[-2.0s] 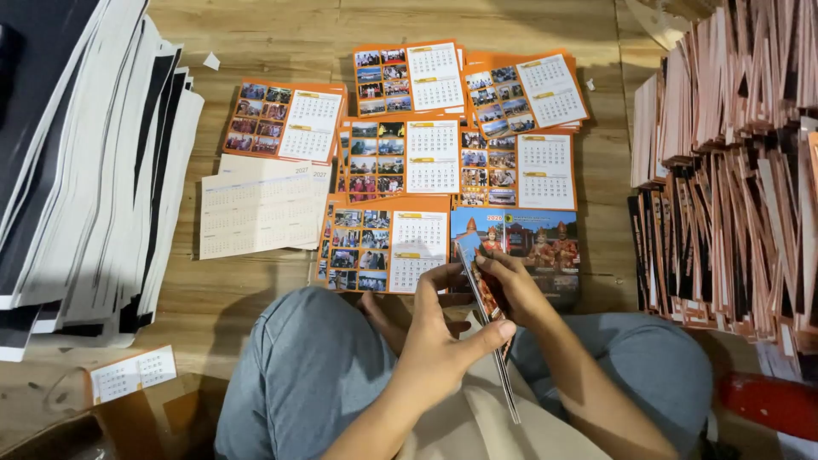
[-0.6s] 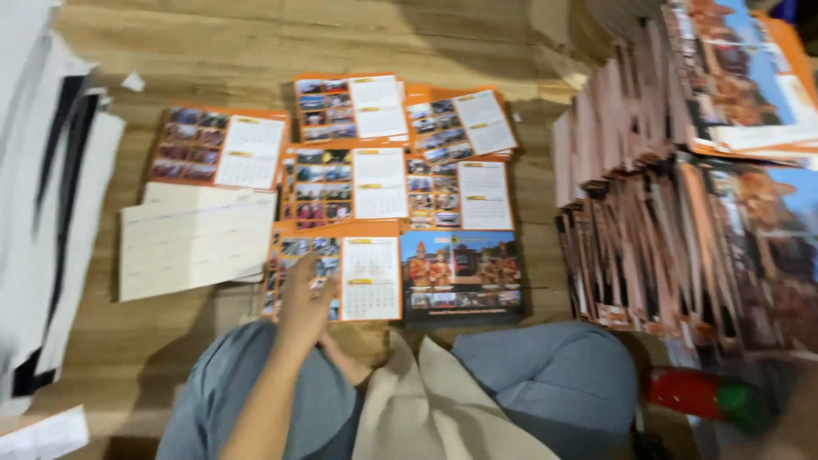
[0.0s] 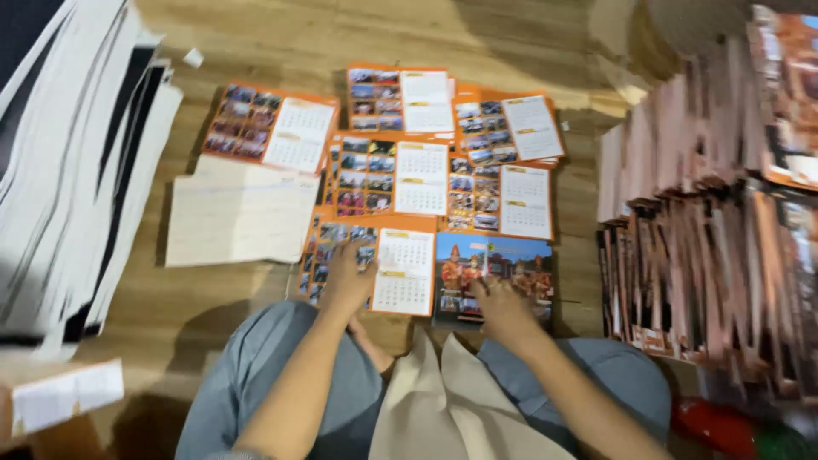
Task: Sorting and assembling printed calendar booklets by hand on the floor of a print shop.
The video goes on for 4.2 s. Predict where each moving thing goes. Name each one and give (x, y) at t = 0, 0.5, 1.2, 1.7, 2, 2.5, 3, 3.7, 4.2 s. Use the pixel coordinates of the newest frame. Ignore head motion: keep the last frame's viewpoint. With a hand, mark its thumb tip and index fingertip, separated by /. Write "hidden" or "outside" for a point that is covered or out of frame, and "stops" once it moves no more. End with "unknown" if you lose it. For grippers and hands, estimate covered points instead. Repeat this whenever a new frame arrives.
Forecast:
calendar booklet with blue cover: (493, 277) (545, 202) (581, 174) (511, 189) (516, 189) (511, 195) (515, 197) (615, 163) (545, 156)
left hand: (375, 263)/(367, 243) (381, 264)/(376, 246) (473, 230)/(478, 199) (474, 222)/(481, 221) (482, 215)/(487, 217) (466, 233)/(475, 218) (494, 213)/(489, 215) (491, 162)/(485, 142) (502, 196)/(496, 196)
right hand: (486, 332)/(476, 287) (597, 215)/(604, 207) (597, 193)/(594, 178) (513, 215)/(503, 208) (517, 212)/(506, 206) (508, 220)/(500, 215) (483, 240)/(491, 218) (619, 180)/(628, 176) (554, 185)/(555, 155)

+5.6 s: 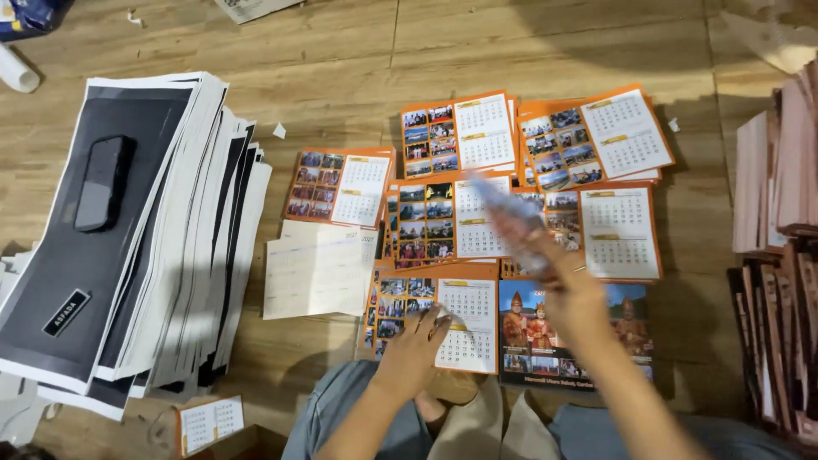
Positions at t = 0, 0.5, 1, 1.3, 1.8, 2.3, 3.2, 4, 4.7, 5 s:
calendar booklet with blue cover: (514, 230) (457, 308) (579, 205) (596, 191) (610, 171) (508, 254) (505, 259) (483, 258) (499, 267) (498, 268)
left hand: (422, 358)/(447, 321) (426, 349)/(422, 354) (430, 242)/(439, 212) (440, 259)/(443, 222) (422, 254)/(439, 249) (479, 264)/(471, 269) (423, 166)/(432, 153) (430, 300)/(445, 296) (374, 227)/(356, 211) (374, 225)/(363, 215)
right hand: (547, 278)/(532, 242) (453, 356)/(455, 327) (604, 241)/(612, 257) (614, 223)/(633, 248) (622, 226)/(621, 220) (507, 299)/(493, 271) (548, 307)/(493, 274) (506, 303)/(479, 270) (511, 311)/(480, 284) (510, 311)/(480, 283)

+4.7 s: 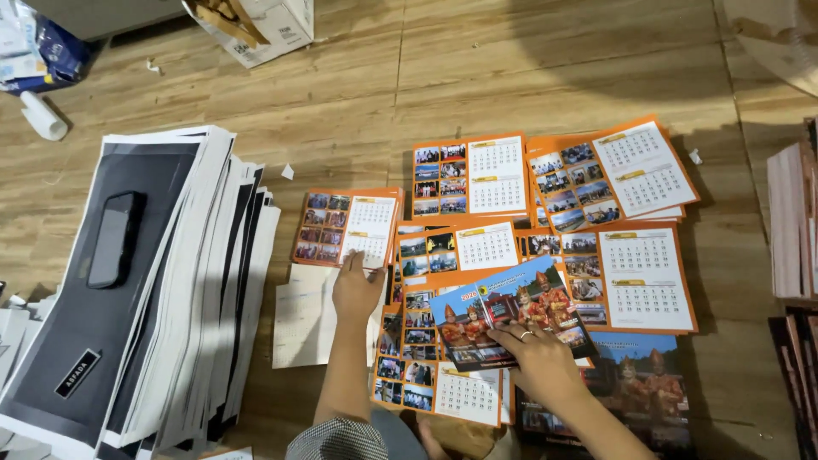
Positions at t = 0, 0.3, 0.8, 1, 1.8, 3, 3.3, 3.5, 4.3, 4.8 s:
calendar booklet with blue cover: (511, 313) (510, 314) (512, 314) (512, 315) (510, 287) (506, 365) (500, 361) (492, 352) (511, 398) (519, 407)
orange calendar page with photos: (345, 229) (345, 229) (344, 229) (346, 229) (440, 286) hidden hidden hidden hidden hidden
left hand: (380, 270)/(362, 253) (381, 268)/(369, 257) (375, 265)/(371, 256) (368, 270)/(370, 260) (455, 365)/(455, 378) (365, 379)/(351, 340) (340, 362)/(339, 337) (326, 359)/(326, 348) (388, 351)/(404, 352) (433, 383)/(417, 370)
right hand: (526, 362)/(492, 332) (525, 362)/(491, 332) (527, 363)/(492, 332) (527, 363)/(494, 331) (554, 351)/(532, 310) (503, 409)/(489, 374) (515, 407)/(493, 382) (528, 396)/(511, 369) (520, 452)/(500, 430) (589, 384)/(612, 364)

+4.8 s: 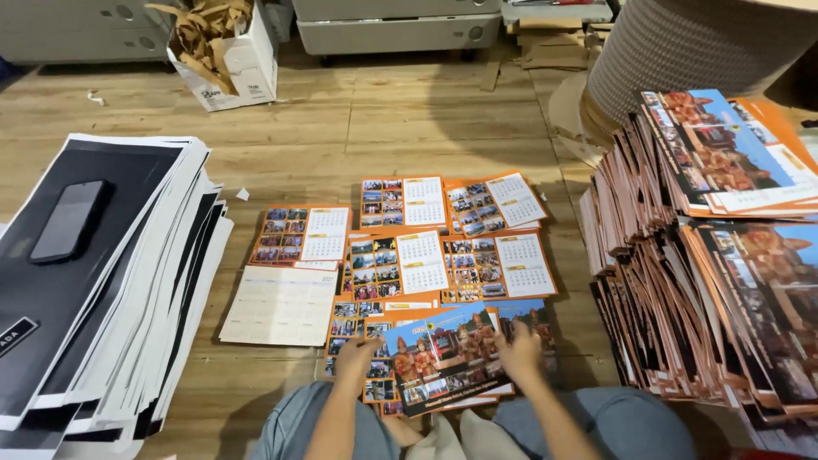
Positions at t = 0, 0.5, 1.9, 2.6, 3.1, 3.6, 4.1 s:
calendar booklet with blue cover: (447, 358) (441, 350) (804, 246) (785, 300) hidden hidden hidden
left hand: (383, 337)/(366, 338) (403, 341)/(394, 325) (382, 328)/(365, 303) (389, 340)/(384, 324) (399, 352)/(389, 338) (400, 351)/(392, 341) (401, 356)/(393, 345)
right hand: (494, 336)/(508, 323) (481, 346)/(496, 328) (817, 372)/outside (790, 341)/outside (504, 385)/(478, 348) (486, 393)/(473, 356) (491, 366)/(492, 359)

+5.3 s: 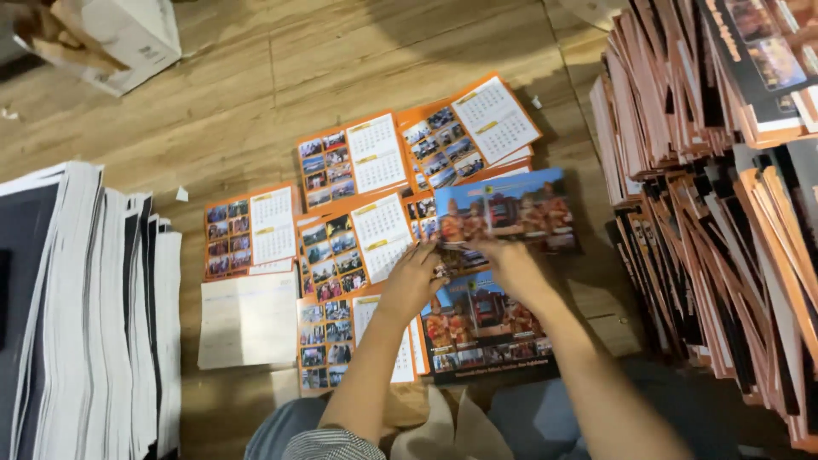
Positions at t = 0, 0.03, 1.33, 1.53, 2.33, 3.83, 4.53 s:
calendar booklet with blue cover: (505, 217) (500, 219) (502, 235) (521, 222) (513, 184) (372, 341) (372, 337)
left hand: (445, 283)/(439, 261) (445, 282)/(438, 261) (443, 194)/(436, 169) (427, 190)/(433, 182) (421, 167)/(422, 165) (362, 398)/(360, 379) (342, 390)/(341, 354)
right hand: (487, 255)/(469, 253) (485, 253)/(465, 250) (495, 273)/(485, 258) (514, 256)/(501, 237) (519, 223)/(520, 205) (395, 360)/(378, 348) (377, 361)/(379, 351)

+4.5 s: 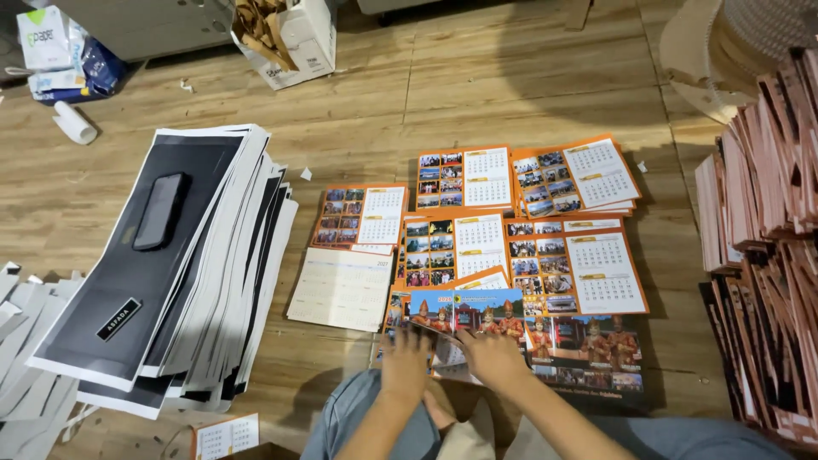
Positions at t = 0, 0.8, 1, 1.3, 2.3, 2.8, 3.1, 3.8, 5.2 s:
calendar booklet with blue cover: (458, 326) (509, 249) (545, 227) (550, 227) (517, 280) (518, 278) (521, 278) (522, 281) (497, 257)
left hand: (420, 366)/(425, 335) (447, 285)/(444, 248) (447, 282)/(449, 262) (438, 274)/(446, 262) (469, 200)/(464, 186) (455, 208)/(458, 192) (452, 197)/(462, 192) (452, 210)/(465, 204) (459, 331)/(466, 323)
right hand: (463, 345)/(463, 339) (533, 281)/(534, 274) (560, 265)/(561, 257) (569, 253)/(570, 246) (528, 307)/(503, 287) (531, 309)/(503, 287) (533, 307)/(504, 285) (548, 314)/(505, 290) (510, 293)/(496, 269)

